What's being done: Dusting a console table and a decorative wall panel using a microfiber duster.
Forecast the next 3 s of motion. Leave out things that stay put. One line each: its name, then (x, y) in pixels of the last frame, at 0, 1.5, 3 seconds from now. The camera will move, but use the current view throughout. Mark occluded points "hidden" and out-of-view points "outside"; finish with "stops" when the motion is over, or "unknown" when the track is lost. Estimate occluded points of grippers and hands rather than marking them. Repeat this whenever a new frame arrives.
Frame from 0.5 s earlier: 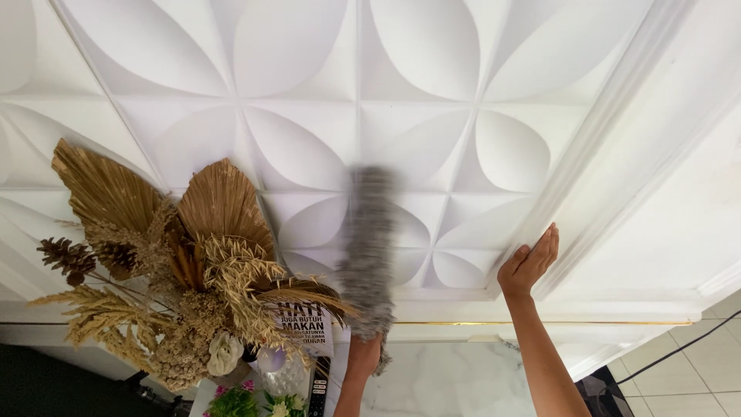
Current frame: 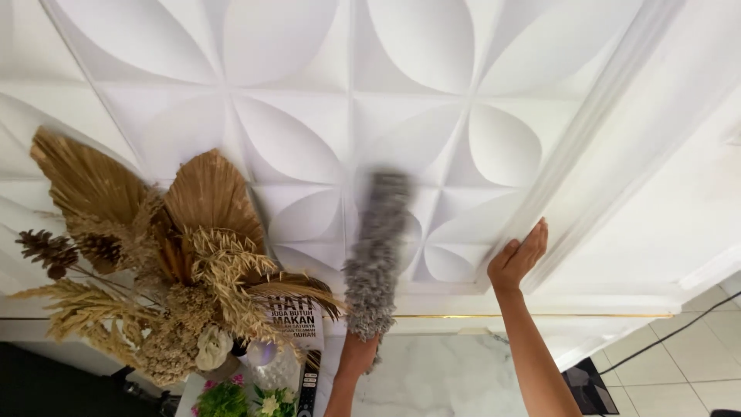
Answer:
gray microfiber duster: (379, 257) (358, 252) (376, 259)

